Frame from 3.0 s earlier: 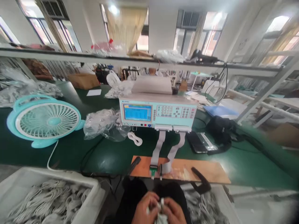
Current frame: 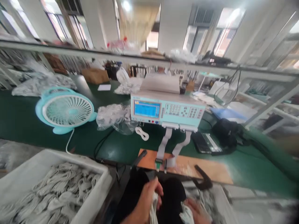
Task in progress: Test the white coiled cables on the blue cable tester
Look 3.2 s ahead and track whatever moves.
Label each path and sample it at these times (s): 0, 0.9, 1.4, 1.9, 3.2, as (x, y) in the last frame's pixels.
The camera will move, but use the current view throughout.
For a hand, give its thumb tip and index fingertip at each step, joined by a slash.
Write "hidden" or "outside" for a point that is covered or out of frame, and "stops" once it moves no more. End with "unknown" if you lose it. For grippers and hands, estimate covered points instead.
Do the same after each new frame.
white coiled cable: (153, 210) (158, 208) (153, 216) (164, 218) (164, 189)
left hand: (159, 178)/(161, 193) (158, 190)/(156, 185) (167, 208)/(165, 210) (166, 213)/(159, 210) (161, 178)/(161, 186)

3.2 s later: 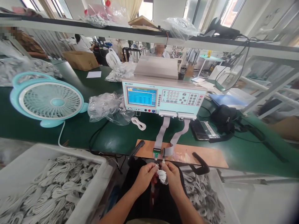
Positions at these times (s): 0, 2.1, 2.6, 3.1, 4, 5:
white coiled cable: hidden hidden hidden (145, 190) (160, 197) (164, 191)
white coiled cable: hidden hidden hidden (135, 195) (150, 214) (137, 221)

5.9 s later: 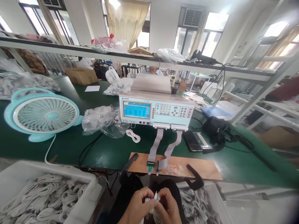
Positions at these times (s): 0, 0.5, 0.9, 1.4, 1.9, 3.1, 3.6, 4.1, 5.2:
white coiled cable: (155, 210) (153, 207) (154, 196) (153, 193) (155, 193) (152, 191) (152, 192) hidden hidden
white coiled cable: (141, 220) (141, 219) outside outside (140, 219) (145, 204) (145, 212) (144, 221) (158, 212)
left hand: (156, 202)/(153, 204) (156, 192)/(153, 201) (154, 183)/(153, 190) (153, 181)/(151, 190) (151, 178)/(149, 188) (152, 173)/(150, 182) unknown
right hand: (156, 201)/(158, 203) (157, 196)/(158, 203) (160, 182)/(159, 189) (157, 179)/(156, 184) (156, 176)/(156, 183) (156, 177)/(153, 179) (156, 178)/(154, 178) unknown

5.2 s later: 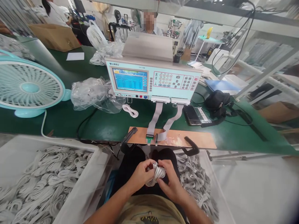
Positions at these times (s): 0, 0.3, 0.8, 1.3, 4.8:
white coiled cable: (156, 173) (159, 177) (156, 163) (156, 160) (154, 158)
left hand: (155, 171)/(159, 169) (155, 173)/(161, 174) (153, 154)/(153, 154) (151, 150)/(151, 158) outside
right hand: (161, 181)/(158, 164) (164, 166)/(161, 168) (158, 153)/(157, 157) (156, 149)/(157, 153) (154, 149)/(155, 147)

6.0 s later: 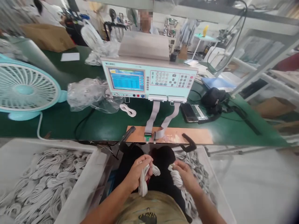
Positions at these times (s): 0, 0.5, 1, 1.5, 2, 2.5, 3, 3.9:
white coiled cable: (155, 170) (166, 175) (155, 179) (150, 168) (154, 160) (154, 159) (152, 158) (151, 155)
white coiled cable: (143, 183) (150, 188) (135, 188) (141, 161) (139, 171) (137, 169) (140, 167) hidden
left hand: (152, 159)/(152, 164) (161, 168)/(162, 174) (154, 170)/(156, 170) (151, 158)/(152, 156) (149, 154)/(150, 150) (150, 150)/(150, 155) (149, 146)/(148, 154) (148, 142)/(147, 151)
right hand: (173, 166)/(175, 172) (163, 182)/(162, 178) (156, 182)/(158, 175) (155, 157)/(156, 161) (154, 148)/(154, 152) (153, 147)/(154, 151) (154, 145)/(154, 150) (154, 145)/(152, 146)

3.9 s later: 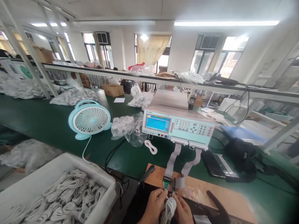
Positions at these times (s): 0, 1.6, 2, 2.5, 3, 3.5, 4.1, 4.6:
white coiled cable: hidden outside outside outside (171, 219) (173, 210) (171, 212) (170, 210)
left hand: (168, 188)/(165, 202) (165, 196)/(166, 207) (173, 208)/(169, 217) outside (171, 207)/(170, 212) (168, 203)/(168, 206) (167, 194)/(165, 206) (167, 193)/(167, 205)

